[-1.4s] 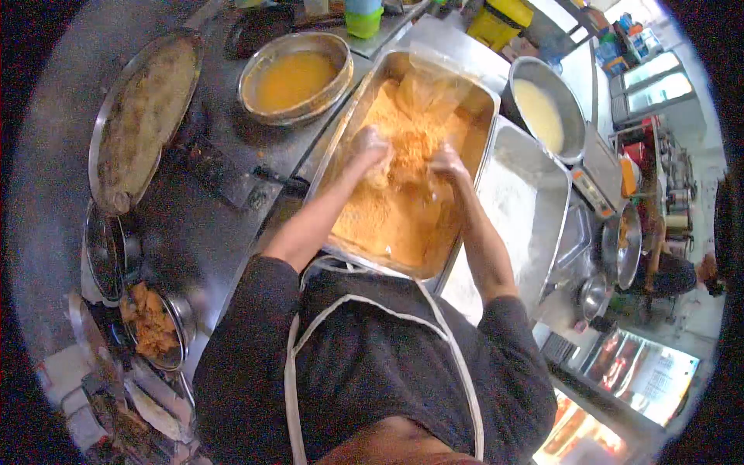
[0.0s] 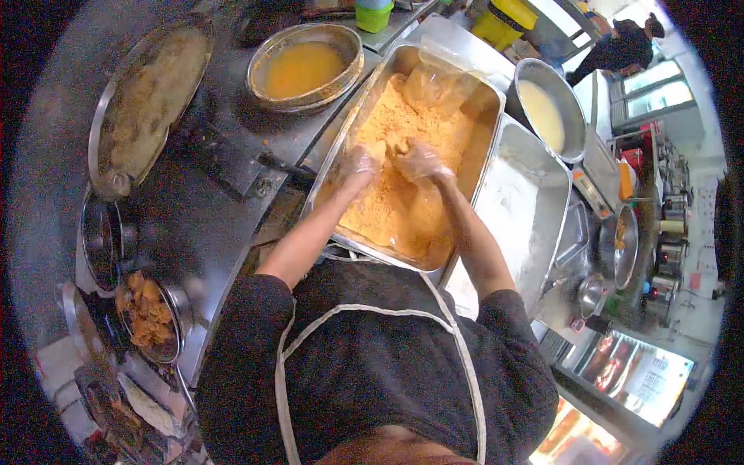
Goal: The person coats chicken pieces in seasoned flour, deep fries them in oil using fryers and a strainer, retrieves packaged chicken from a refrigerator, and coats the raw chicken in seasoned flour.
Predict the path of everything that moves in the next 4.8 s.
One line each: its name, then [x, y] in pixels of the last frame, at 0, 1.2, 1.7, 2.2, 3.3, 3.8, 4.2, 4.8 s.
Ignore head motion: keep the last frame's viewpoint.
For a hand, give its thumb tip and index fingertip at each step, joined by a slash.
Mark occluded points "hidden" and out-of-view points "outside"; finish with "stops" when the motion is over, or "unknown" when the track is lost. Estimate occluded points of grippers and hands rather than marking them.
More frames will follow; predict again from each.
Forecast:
breaded chicken piece: [373, 152] [367, 144] [361, 128] [103, 137] hidden hidden hidden hidden
breaded chicken piece: [400, 149] [441, 168] [420, 181] [415, 182] [451, 154] [239, 37] [106, 74] [104, 124]
left hand: [376, 160]/[369, 158] [369, 150]/[371, 147] [365, 143]/[360, 138] [92, 132]/[91, 132] [116, 235]/[129, 227] [304, 214]/[309, 214] [234, 258]/[244, 244] [202, 303]/[204, 287]
right hand: [403, 155]/[409, 152] [436, 166]/[436, 159] [418, 181]/[416, 181] [413, 178]/[412, 181] [454, 156]/[449, 145] [232, 8]/[234, 23] [100, 50]/[106, 54] [97, 71]/[103, 71]

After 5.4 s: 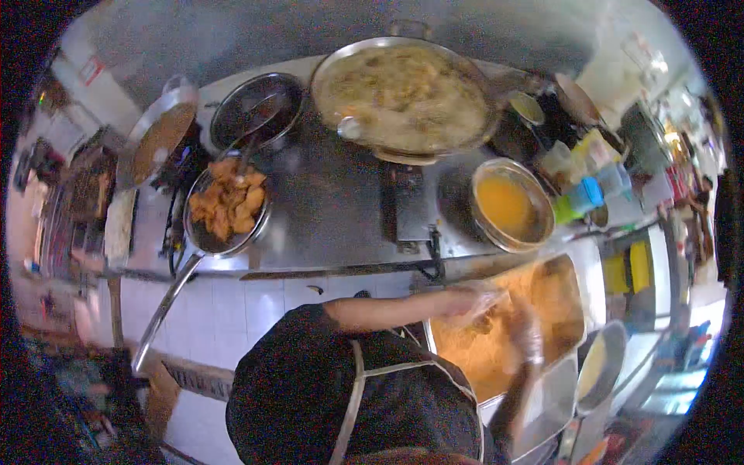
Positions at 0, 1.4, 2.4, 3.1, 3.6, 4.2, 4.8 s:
left hand: [500, 295]/[499, 307] [466, 352]/[483, 340] [215, 359]/[223, 358] [131, 390]/[133, 387] [167, 412]/[169, 412] [50, 257]/[54, 253] [55, 237]/[54, 238]
right hand: [508, 308]/[510, 299] [498, 342]/[497, 342] [260, 321]/[252, 315] [139, 373]/[143, 374] [81, 319]/[83, 320] [59, 241]/[60, 241] [61, 231]/[61, 231]

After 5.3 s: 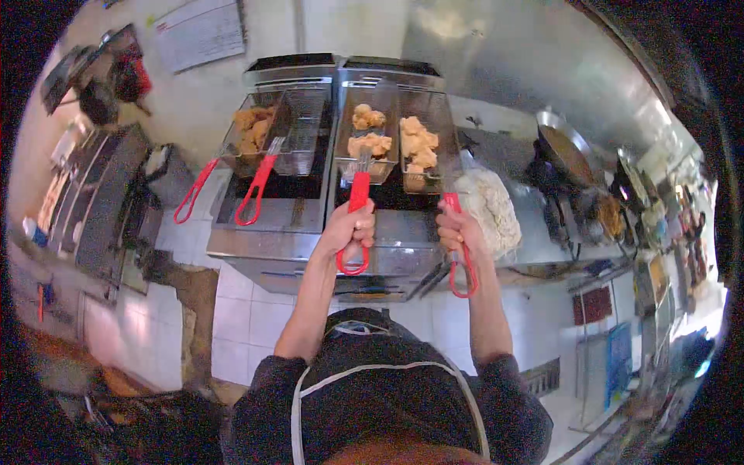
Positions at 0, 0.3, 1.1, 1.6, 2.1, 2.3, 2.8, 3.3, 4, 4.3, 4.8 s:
red-handled fryer basket: [366, 137] [363, 159] [358, 175] [367, 171] stops
red-handled fryer basket: [422, 145] [411, 162] [401, 177] stops
round mesh skimmer: [592, 171] [592, 171] [592, 171] [592, 171] [592, 171] [592, 171] [592, 171] [591, 169] [606, 147] [603, 171] [602, 139]
left hand: [373, 205]/[367, 212] [376, 214]/[372, 217] [367, 232]/[364, 232] [508, 281]/[505, 276] [560, 333]/[558, 333] [563, 312]/[561, 316] [597, 271]/[596, 273] [583, 253]/[579, 255] [574, 261]/[572, 264] [569, 268]/[568, 269] [517, 322]/[517, 323]
right hand: [450, 205]/[445, 205] [433, 212]/[433, 216] [421, 230]/[422, 229] [509, 337]/[507, 332] [575, 371]/[575, 366] [599, 344]/[601, 336] [645, 231]/[645, 227] [617, 195]/[614, 196] [623, 203]/[623, 201] [632, 202]/[632, 198] [640, 184]/[638, 173]

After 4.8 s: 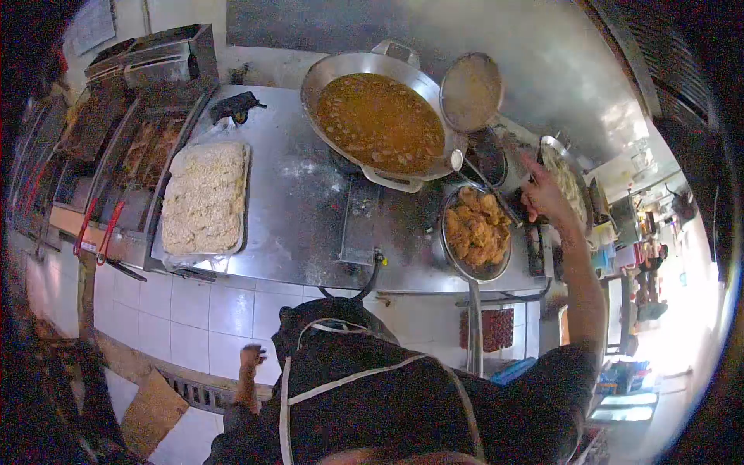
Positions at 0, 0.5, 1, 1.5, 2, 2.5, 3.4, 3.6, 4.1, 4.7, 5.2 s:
round mesh skimmer: [472, 93] [401, 121] [370, 118] [364, 109] [365, 106] [421, 92] [516, 104] [492, 95] [430, 124] [367, 118] [361, 106]
left hand: [255, 345]/[259, 345] [261, 380]/[268, 382] [246, 342]/[248, 340] [249, 353]/[252, 354] [247, 333]/[249, 332] [267, 330]/[270, 330] [267, 334]/[269, 335] [264, 330]/[266, 331] [261, 347]/[262, 348] [250, 336]/[250, 340] [255, 336]/[254, 342]
right hand: [525, 183]/[528, 157] [475, 193]/[465, 172] [428, 215]/[422, 191] [407, 221]/[408, 191] [414, 218]/[410, 195] [507, 201]/[493, 186] [543, 213]/[541, 205] [540, 207]/[541, 185] [520, 171]/[504, 149] [431, 231]/[426, 201] [366, 206]/[372, 182]

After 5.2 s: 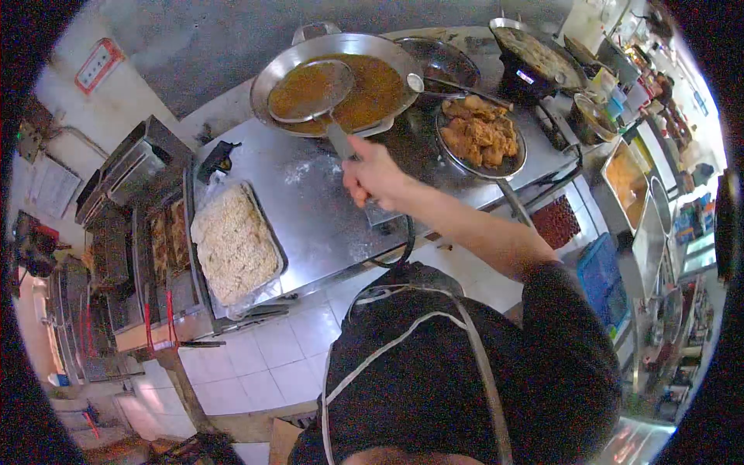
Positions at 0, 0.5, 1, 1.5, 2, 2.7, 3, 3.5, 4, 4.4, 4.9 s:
round mesh skimmer: [312, 92] [310, 69] [445, 18] [435, 72] [430, 70] [430, 70] [430, 70] [430, 70] [430, 70] hidden hidden
left hand: [339, 337]/[341, 342] [333, 335]/[332, 342] [351, 330]/[351, 337] [375, 322]/[373, 327] [449, 294]/[450, 295] [586, 187]/[588, 195] [569, 150]/[575, 157] [570, 156]/[573, 156] [571, 151]/[575, 153] [576, 170]/[577, 175] [595, 268]/[592, 269]
right hand: [343, 160]/[340, 140] [360, 131]/[351, 116] [495, 75]/[494, 70] [523, 137]/[520, 121] [551, 366]/[549, 365] [580, 367]/[577, 366] [576, 359]/[573, 360] [615, 314]/[611, 315] [608, 321]/[604, 324] [610, 321]/[607, 323] [587, 370]/[582, 371]

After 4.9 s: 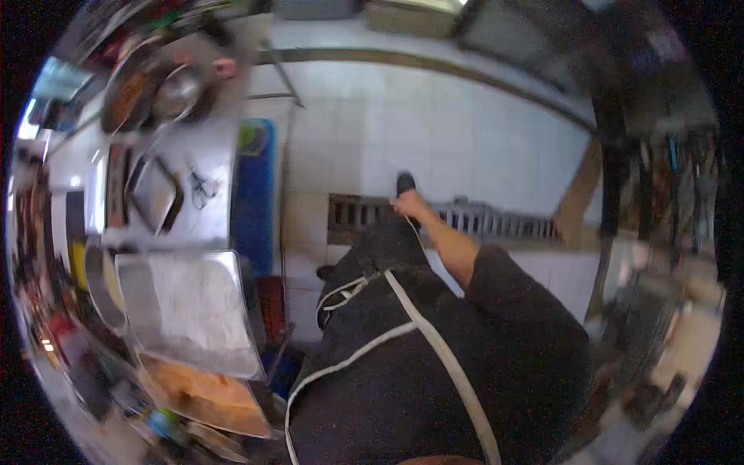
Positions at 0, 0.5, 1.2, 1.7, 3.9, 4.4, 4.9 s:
left hand: [300, 326]/[305, 324] [352, 191]/[352, 193] [367, 242]/[363, 243] [302, 234]/[297, 239] [434, 213]/[427, 218] [416, 223]/[415, 222] [339, 238]/[341, 234]
right hand: [390, 203]/[397, 206] [460, 238]/[460, 240] [441, 60]/[439, 61] [247, 60]/[251, 55] [117, 121]/[121, 125] [139, 79]/[143, 82] [148, 67]/[152, 69]

